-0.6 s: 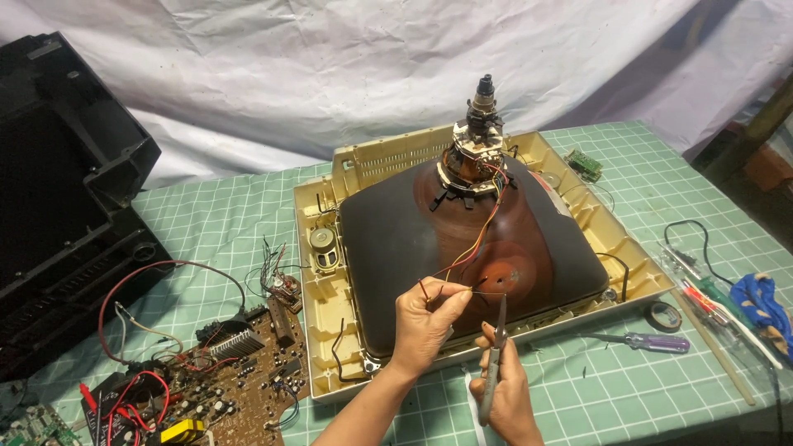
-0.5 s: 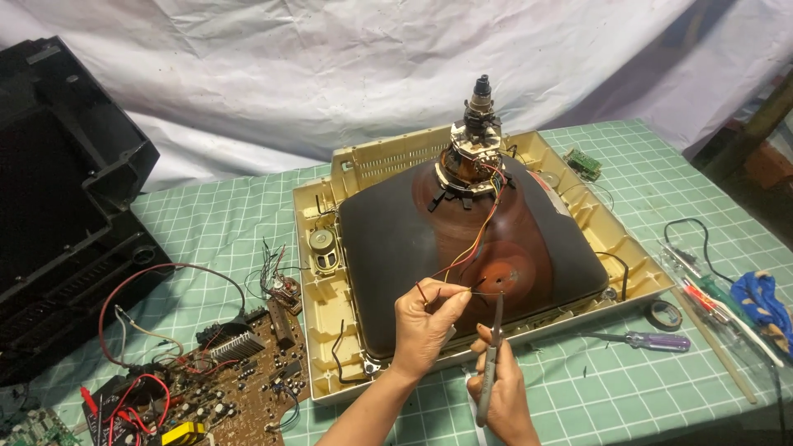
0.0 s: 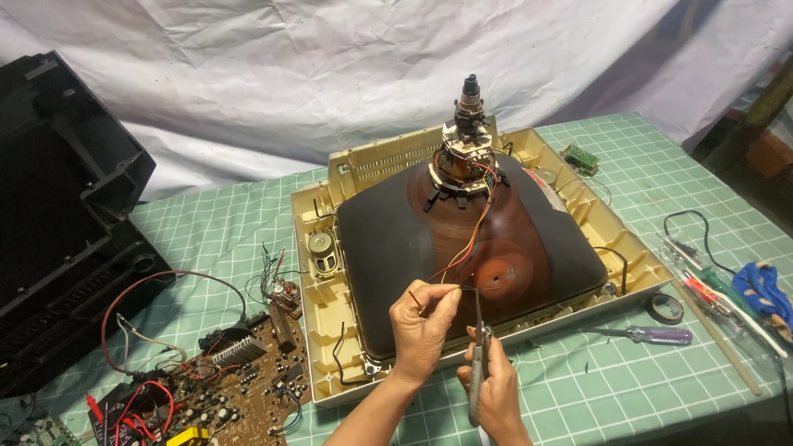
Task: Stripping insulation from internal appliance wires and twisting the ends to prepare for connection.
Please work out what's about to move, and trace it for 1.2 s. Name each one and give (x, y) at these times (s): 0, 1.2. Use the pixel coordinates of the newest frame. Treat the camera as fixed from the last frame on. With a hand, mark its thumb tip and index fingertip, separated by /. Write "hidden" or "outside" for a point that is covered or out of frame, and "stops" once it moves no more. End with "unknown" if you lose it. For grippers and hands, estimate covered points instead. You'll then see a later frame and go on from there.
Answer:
gray-handled scissors: (478, 349) (477, 333)
right hand: (460, 365)/(468, 330) (475, 344)/(484, 339)

